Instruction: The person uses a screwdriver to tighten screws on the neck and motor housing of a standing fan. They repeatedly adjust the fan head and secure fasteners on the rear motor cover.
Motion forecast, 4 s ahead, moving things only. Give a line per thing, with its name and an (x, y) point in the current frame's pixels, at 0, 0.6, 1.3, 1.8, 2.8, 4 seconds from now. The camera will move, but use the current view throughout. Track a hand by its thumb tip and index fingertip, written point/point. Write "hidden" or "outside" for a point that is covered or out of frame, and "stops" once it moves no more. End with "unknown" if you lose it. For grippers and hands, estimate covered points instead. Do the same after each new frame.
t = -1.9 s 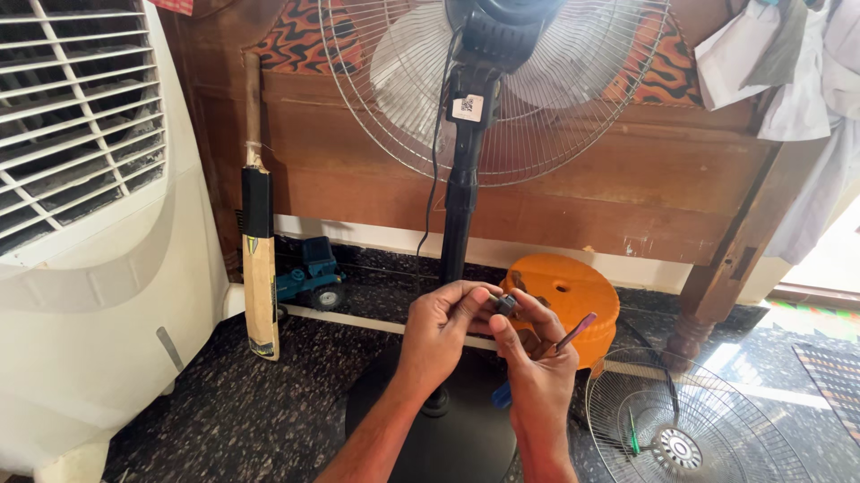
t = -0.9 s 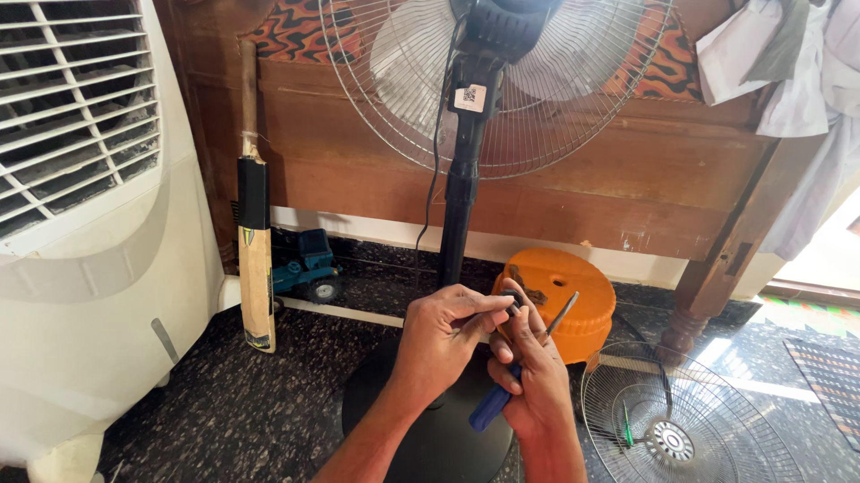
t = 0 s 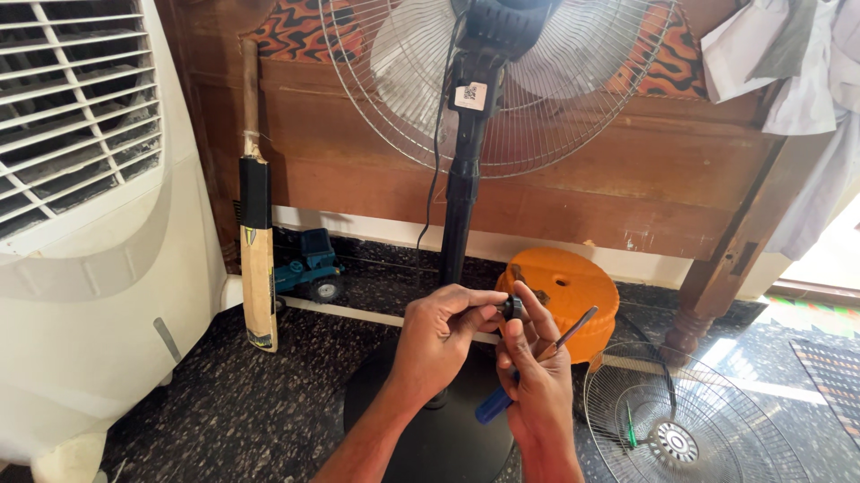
black knob screw: (512, 309) (504, 249) hidden hidden hidden (495, 196)
blue-handled screwdriver: (532, 366) (511, 270) (475, 231) (466, 237) (458, 255) (510, 218)
left hand: (492, 310)/(505, 297) (462, 195)/(438, 152) (482, 194)/(455, 177) (490, 187)/(477, 179) (491, 183)/(472, 183) (472, 191)/(491, 187)
right hand: (513, 324)/(520, 289) (511, 224)/(500, 218) (443, 236)/(460, 223) (440, 243)/(462, 217) (439, 255)/(467, 242) (504, 178)/(511, 150)

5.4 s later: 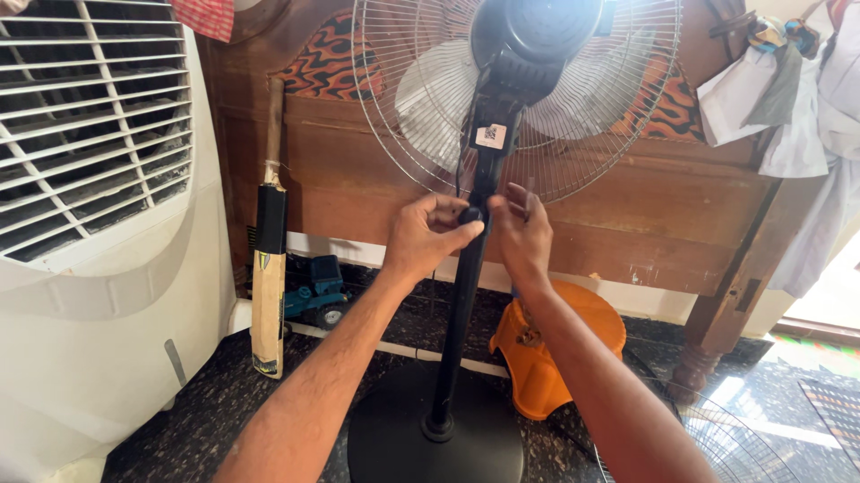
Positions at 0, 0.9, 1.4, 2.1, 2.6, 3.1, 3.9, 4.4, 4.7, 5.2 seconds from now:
black knob screw: (469, 216) (470, 175) (471, 175) (481, 175) stops
left hand: (475, 228)/(466, 209) (480, 183)/(463, 163) (479, 188)/(464, 165) (491, 188)/(476, 162) (484, 191)/(488, 163) (483, 195)/(494, 177) (498, 189)/(476, 167) (484, 200)/(497, 179) (497, 193)/(473, 163) (484, 197)/(498, 165)
right hand: (497, 201)/(512, 189) (456, 216)/(482, 207) (455, 215)/(483, 206) (454, 222)/(489, 200) (457, 216)/(482, 208) stops

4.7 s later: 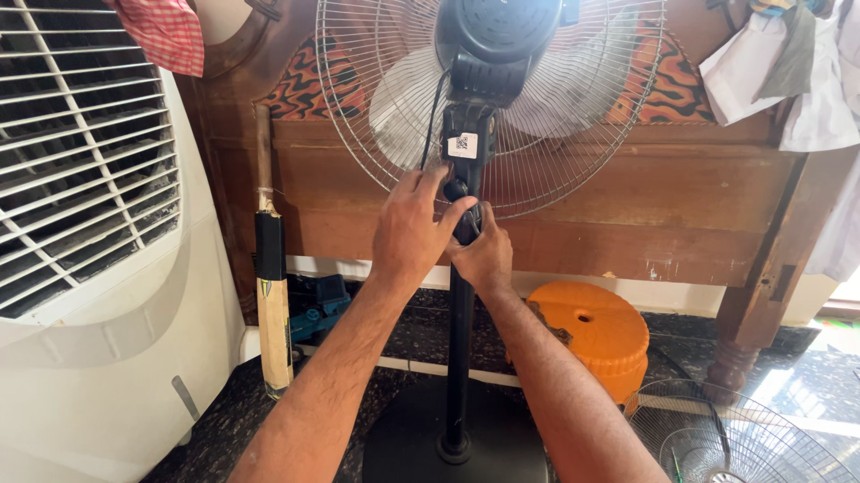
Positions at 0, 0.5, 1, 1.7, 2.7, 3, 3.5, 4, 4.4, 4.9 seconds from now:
left hand: (471, 203)/(444, 173) (458, 208)/(469, 174) (462, 202)/(456, 178) (457, 205)/(462, 180) (468, 196)/(443, 175) (464, 207)/(462, 168) (460, 205)/(463, 172) (465, 205)/(454, 172) (462, 205)/(453, 172) (458, 216)/(466, 201)

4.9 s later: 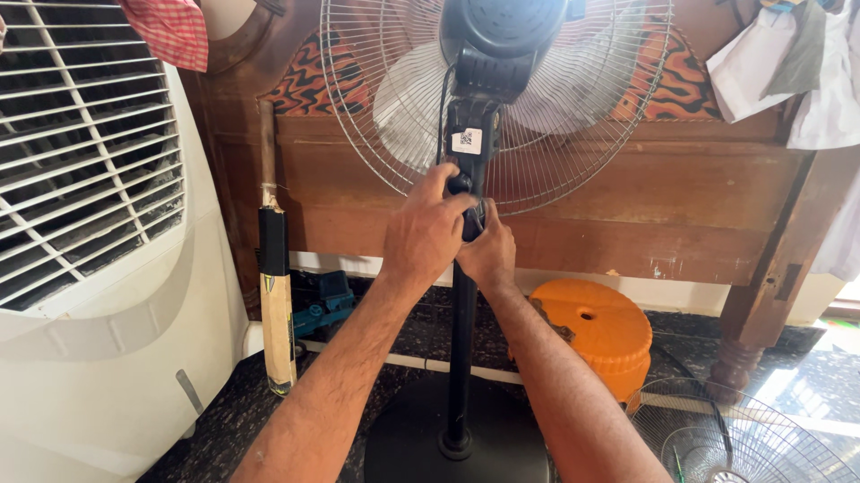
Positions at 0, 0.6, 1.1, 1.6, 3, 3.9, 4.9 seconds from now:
left hand: (462, 213)/(471, 199) (470, 190)/(450, 167) (464, 209)/(476, 187) (470, 198)/(462, 171) (473, 201)/(453, 160) (469, 208)/(475, 188) (460, 215)/(465, 206)

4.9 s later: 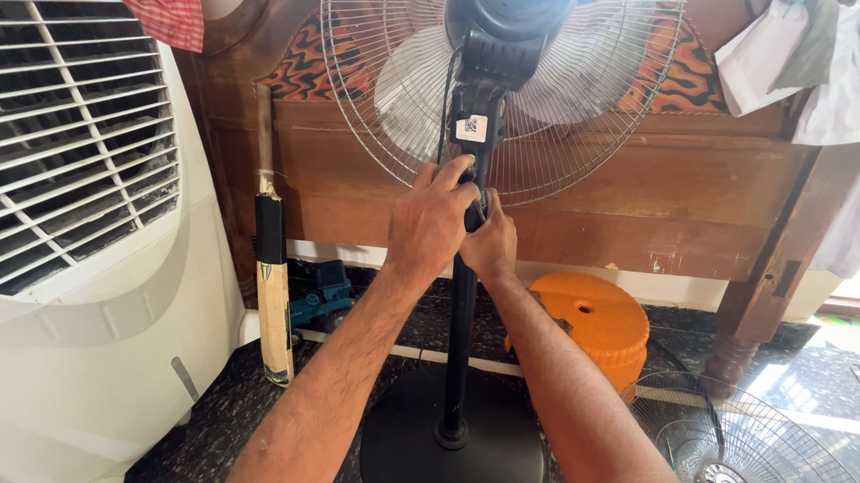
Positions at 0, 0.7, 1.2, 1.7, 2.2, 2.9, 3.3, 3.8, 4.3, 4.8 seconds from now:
left hand: (463, 205)/(468, 197) (473, 176)/(451, 165) (482, 180)/(453, 157) (468, 190)/(468, 160) (475, 188)/(469, 154) (476, 159)/(466, 203) (478, 167)/(462, 201) (482, 176)/(448, 201) (480, 185)/(445, 185) (470, 174)/(452, 170)

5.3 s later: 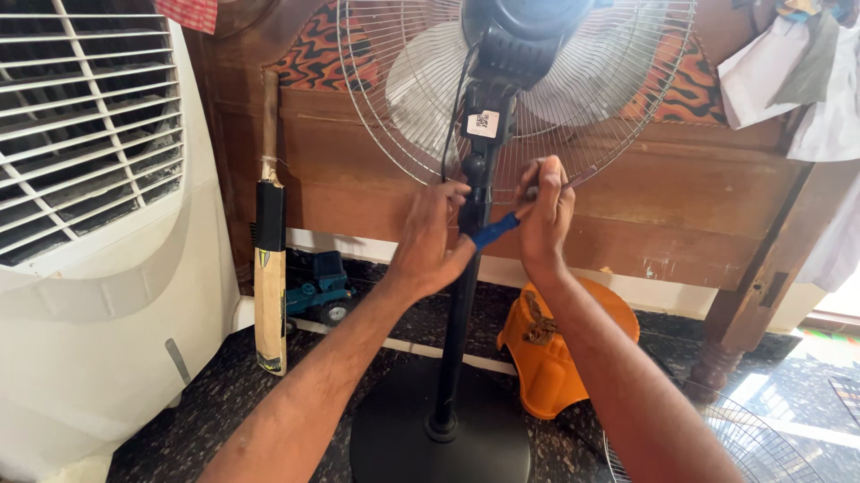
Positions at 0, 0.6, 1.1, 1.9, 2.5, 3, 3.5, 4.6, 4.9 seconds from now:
blue-handled screwdriver: (521, 215) (495, 208) (498, 204) (491, 217) (494, 221) stops
left hand: (469, 238)/(461, 186) (475, 224)/(464, 173) (499, 214)/(476, 188) (500, 218)/(471, 185) stops
right hand: (555, 164)/(528, 182) (529, 167)/(504, 182) (524, 163)/(494, 161) (484, 186)/(511, 144) (478, 187)/(473, 148) (489, 188)/(464, 141) (491, 181)/(474, 147) (480, 188)/(476, 143) (483, 184)/(464, 147)

